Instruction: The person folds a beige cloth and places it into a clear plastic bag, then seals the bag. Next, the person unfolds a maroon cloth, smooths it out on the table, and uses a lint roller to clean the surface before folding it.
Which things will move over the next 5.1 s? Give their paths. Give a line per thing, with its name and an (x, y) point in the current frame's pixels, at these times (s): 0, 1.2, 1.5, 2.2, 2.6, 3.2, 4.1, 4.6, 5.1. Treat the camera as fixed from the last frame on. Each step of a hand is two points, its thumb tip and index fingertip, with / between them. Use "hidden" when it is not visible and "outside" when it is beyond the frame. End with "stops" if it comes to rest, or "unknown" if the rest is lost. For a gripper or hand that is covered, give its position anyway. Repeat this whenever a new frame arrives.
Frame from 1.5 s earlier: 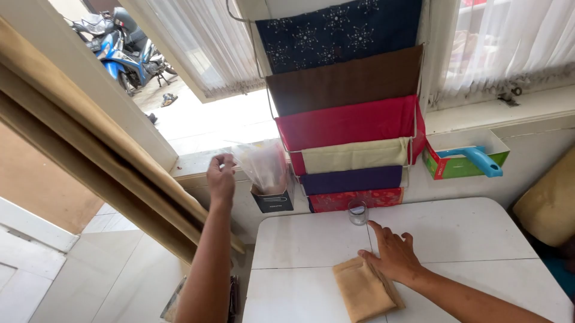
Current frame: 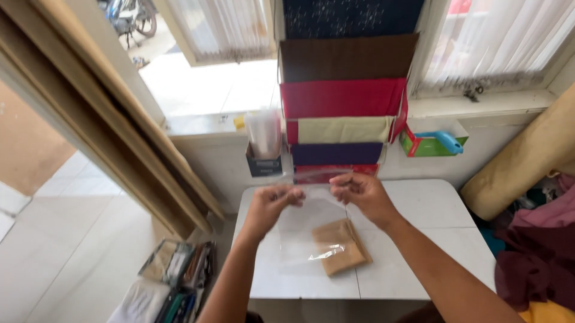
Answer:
folded beige cloth: (341, 247) (344, 226) (381, 216) (360, 200) (333, 218) (334, 218) (333, 218) (324, 207) (356, 208)
clear plastic bag: (314, 220) (286, 223) (310, 238) (283, 219) stops
left hand: (304, 192)/(304, 192) (285, 222)/(286, 223) (316, 225)/(315, 222) (333, 214)/(325, 211) (331, 230)/(333, 220) (315, 206)/(329, 205) (322, 225)/(331, 214) (318, 206)/(315, 204) (312, 243)/(312, 227)
right hand: (335, 191)/(333, 181) (345, 230)/(352, 220) (383, 221)/(387, 215) (364, 207)/(364, 194) (368, 209)/(342, 193) (345, 224)/(344, 210) (352, 223)/(350, 218) (324, 231)/(331, 202) (360, 214)/(354, 205)

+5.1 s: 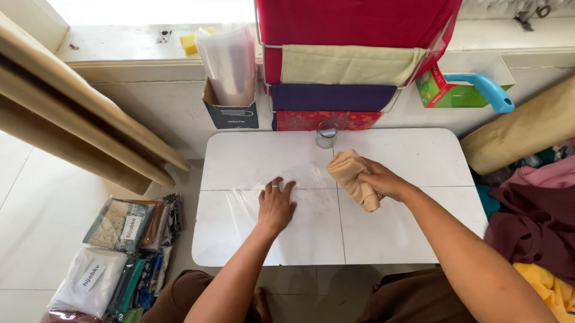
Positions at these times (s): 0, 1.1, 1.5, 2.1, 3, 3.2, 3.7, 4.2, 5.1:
folded beige cloth: (354, 179) (341, 198) (333, 201) (329, 198) (288, 185) (295, 189) (292, 190) (298, 202) (291, 206)
clear plastic bag: (274, 199) (279, 199) (288, 193) (275, 162) (223, 196) (214, 209) (233, 205) (252, 216) (248, 230)
left hand: (293, 204)/(293, 184) (296, 192)/(299, 192) (311, 193)/(313, 190) (280, 192)/(281, 163) (248, 180)/(287, 163) (239, 182)/(290, 168) (240, 183)/(289, 167) (255, 178)/(303, 170) (273, 184)/(284, 198)
right hand: (355, 180)/(346, 164) (344, 204)/(335, 189) (334, 208)/(323, 184) (334, 204)/(326, 174) (289, 232)/(289, 201) (288, 251)/(277, 226) (308, 215)/(298, 200) (295, 238)/(296, 193) (299, 230)/(284, 196)

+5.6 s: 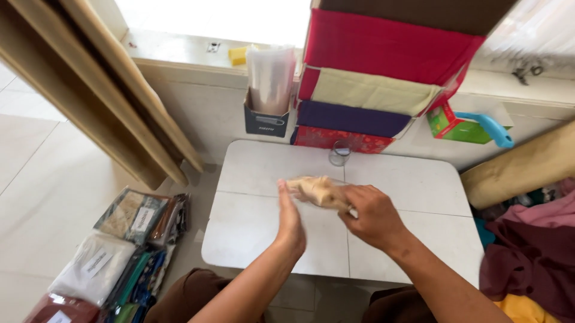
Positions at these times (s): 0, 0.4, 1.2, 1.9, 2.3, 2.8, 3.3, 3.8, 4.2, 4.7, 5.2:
folded beige cloth: (320, 193) (337, 205) (334, 192) (333, 204) (334, 201) (329, 198) (329, 198) (329, 190) (338, 182) (299, 225) (268, 219)
clear plastic bag: (316, 195) (331, 216) (332, 200) (333, 204) (334, 198) (332, 191) (333, 171) (336, 166) (340, 157) (314, 210) (298, 214)
left hand: (277, 179)/(282, 190) (333, 204)/(331, 194) (328, 191)/(323, 176) (321, 198)/(320, 187) (320, 190)/(323, 182) (321, 179)/(326, 175) (312, 202)/(268, 129) (317, 184)/(316, 177) (315, 219)/(316, 177) (295, 217)/(294, 209) (314, 212)/(296, 188)
right hand: (339, 210)/(338, 200) (346, 215)/(373, 148) (359, 187)/(353, 166) (363, 195)/(357, 188) (363, 193)/(356, 184) (366, 215)/(374, 141) (348, 186)/(342, 182) (343, 206)/(346, 163) (354, 215)/(349, 172) (357, 221)/(343, 188) (355, 167)/(353, 160)

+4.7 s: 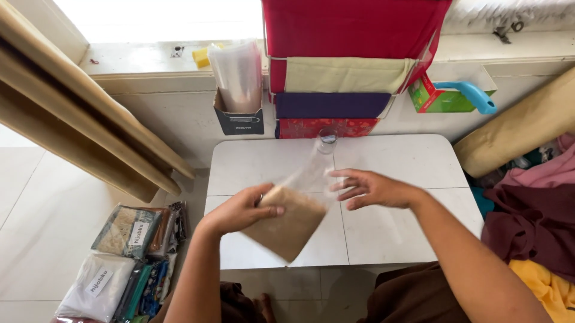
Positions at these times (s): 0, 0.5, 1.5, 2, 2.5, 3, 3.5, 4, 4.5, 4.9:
folded beige cloth: (285, 222) (261, 217) (278, 214) (278, 214) (278, 214) (280, 213) (280, 216) (281, 216) (286, 219) (293, 220)
clear plastic bag: (296, 205) (289, 209) (297, 215) (297, 215) (297, 215) (296, 213) (298, 216) (293, 216) (293, 219) (296, 220)
white hijabku paper label: hidden hidden (329, 136) (363, 195) (338, 215) (328, 205) (319, 210) (308, 215) stops
left hand: (280, 214)/(279, 206) (306, 204)/(286, 183) (310, 213)/(296, 182) (277, 225)/(268, 195) (264, 220)/(252, 193) (280, 224)/(277, 203) (272, 217)/(258, 192) (271, 215)/(255, 194) (275, 215)/(257, 194) (280, 214)/(262, 195)
right hand: (344, 209)/(329, 177) (342, 153)/(340, 145) (331, 134)/(332, 133) (357, 192)/(359, 189) (342, 216)/(342, 214) (339, 190)/(328, 201) (322, 212)/(320, 206) (310, 214)/(310, 208) stops

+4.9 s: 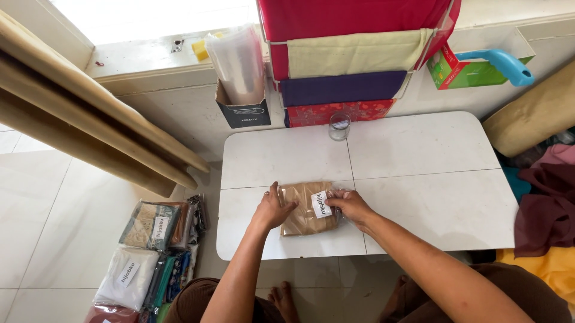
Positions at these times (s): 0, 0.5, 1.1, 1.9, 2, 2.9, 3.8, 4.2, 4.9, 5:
folded beige cloth: (307, 208) (312, 209) (313, 210) (305, 208) (307, 206) (312, 222) (315, 196) (318, 188) (320, 179) (320, 180)
clear plastic bag: (311, 208) (314, 209) (315, 209) (317, 204) (318, 200) (313, 205) (315, 178) (319, 170) stops
white hijabku paper label: (321, 205) (316, 207) (313, 208) (304, 207) (306, 206) (313, 223) (316, 203) (321, 202) (320, 194) (321, 195)
left hand: (294, 203)/(275, 184) (297, 204)/(280, 185) (295, 211)/(281, 187) (288, 215)/(268, 190) (292, 217)/(269, 195) (293, 180)/(290, 178) (286, 164)/(290, 164) stops
right hand: (322, 202)/(322, 200) (322, 205)/(322, 200) (316, 210)/(321, 201) (370, 206)/(364, 193) (368, 195)/(364, 180) (338, 192)/(337, 189) (343, 171)/(344, 165) (346, 161)/(346, 155) (355, 156)/(358, 151) (355, 159)/(359, 155)

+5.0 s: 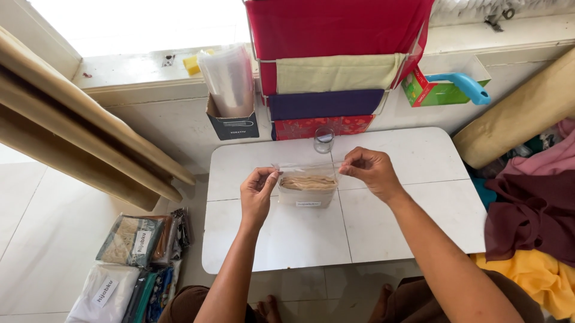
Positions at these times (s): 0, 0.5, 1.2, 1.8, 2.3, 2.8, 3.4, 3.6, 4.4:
folded beige cloth: (307, 189) (307, 192) (308, 195) (312, 208) (312, 205) (312, 201) (312, 201) (312, 201) (311, 183)
clear plastic bag: (307, 182) (308, 184) (309, 187) (310, 193) (312, 205) (312, 200) (312, 200) (312, 200) (311, 183)
white hijabku paper label: (308, 204) (307, 205) (311, 207) (314, 221) (316, 218) (313, 212) (313, 212) (313, 212) (319, 194)
left hand: (275, 174)/(277, 172) (278, 174)/(279, 172) (288, 184)/(290, 182) (285, 188)/(260, 161) (302, 211)/(290, 193) (315, 207)/(309, 184) (316, 210)/(311, 184) (316, 210)/(312, 185) (300, 177)/(287, 170)
right hand: (339, 169)/(343, 165) (345, 172)/(345, 165) (328, 182)/(326, 178) (336, 184)/(341, 161) (325, 208)/(334, 181) (320, 200)/(321, 177) (313, 201)/(318, 179) (313, 201)/(318, 179) (323, 169)/(336, 149)

